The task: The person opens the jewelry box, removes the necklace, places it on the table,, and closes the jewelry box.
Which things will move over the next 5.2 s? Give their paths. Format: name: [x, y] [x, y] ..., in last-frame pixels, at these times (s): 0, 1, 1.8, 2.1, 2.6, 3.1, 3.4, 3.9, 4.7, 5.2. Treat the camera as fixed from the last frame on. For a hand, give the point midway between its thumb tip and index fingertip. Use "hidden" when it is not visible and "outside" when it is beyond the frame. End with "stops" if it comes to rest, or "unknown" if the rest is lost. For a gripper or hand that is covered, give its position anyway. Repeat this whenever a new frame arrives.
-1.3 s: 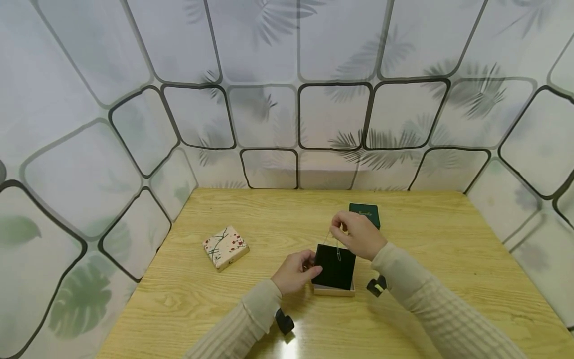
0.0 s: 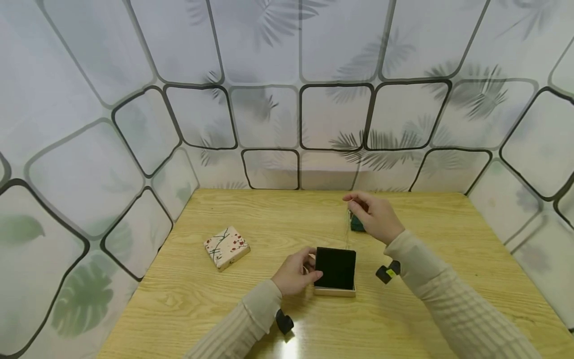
thin silver necklace: [348, 227] [346, 221] [338, 215] [332, 212] [310, 213] [306, 229] stops
right hand: [345, 201] [347, 196] [339, 195] [331, 191] [309, 196] [302, 211] [302, 212] [303, 205] [309, 203] [310, 208]

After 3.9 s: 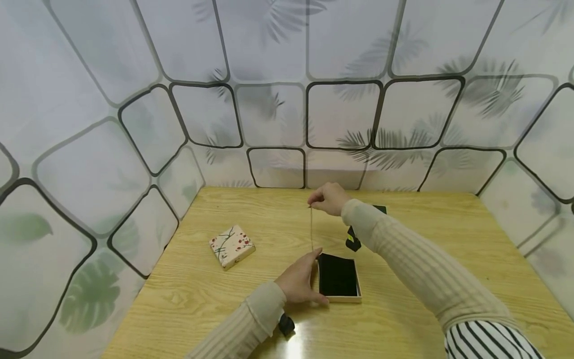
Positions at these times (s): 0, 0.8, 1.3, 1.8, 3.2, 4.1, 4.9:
right hand: [309, 205] [315, 202] [316, 207] [318, 210] [321, 206] [341, 221] [354, 267]

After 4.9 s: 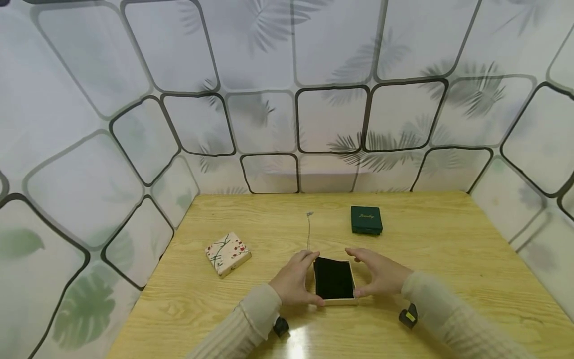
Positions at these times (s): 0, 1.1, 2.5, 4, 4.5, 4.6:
right hand: [348, 269] [345, 277] [335, 275] [344, 275] stops

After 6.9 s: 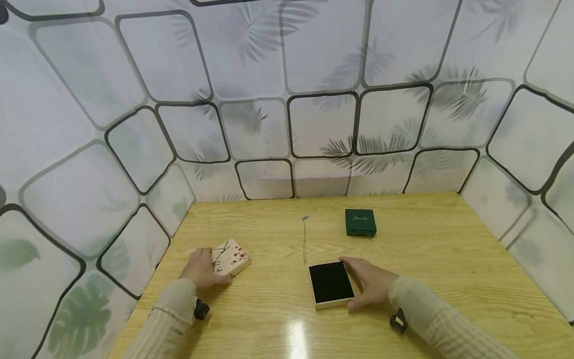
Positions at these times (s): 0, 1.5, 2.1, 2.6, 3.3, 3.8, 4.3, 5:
cream floral box lid: [229, 259] [305, 268] [322, 278] [328, 279] [331, 279] stops
left hand: [222, 263] [297, 269] [314, 277] [319, 278] [321, 278] [321, 281] stops

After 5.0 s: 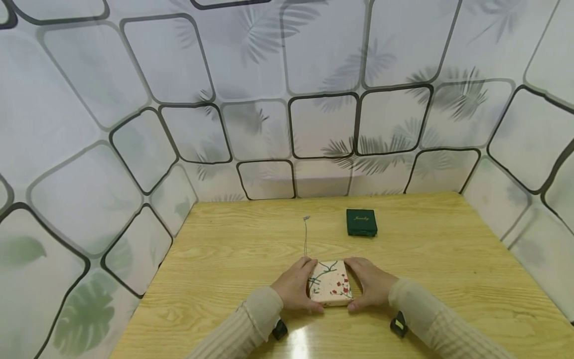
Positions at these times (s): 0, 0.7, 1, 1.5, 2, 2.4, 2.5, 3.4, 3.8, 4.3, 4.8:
cream floral box lid: [330, 282] [329, 281] [328, 281] [315, 281] [295, 275] [281, 262] [278, 256] [280, 234] stops
cream jewelry box base: [333, 304] [331, 304] [331, 304] [318, 303] [297, 297] [281, 282] [280, 276] [280, 251] stops
left hand: [321, 282] [315, 281] [314, 281] [303, 281] [284, 274] [270, 260] [269, 256] [268, 238] stops
right hand: [344, 281] [343, 277] [343, 278] [331, 278] [310, 272] [295, 258] [293, 254] [291, 235] stops

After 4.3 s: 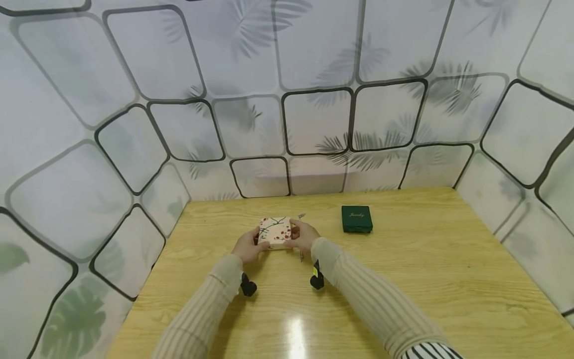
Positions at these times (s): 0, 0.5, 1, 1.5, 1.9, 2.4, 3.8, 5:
dark green jewelry box: [357, 218] [357, 218] [357, 218] [357, 218] [357, 218] [357, 218] [356, 219] [342, 233]
left hand: [264, 233] [265, 234] [264, 234] [269, 231] [278, 229] [291, 226] [333, 227] [334, 233]
right hand: [286, 231] [286, 230] [290, 229] [307, 222] [329, 216] [354, 211] [360, 217] [343, 232]

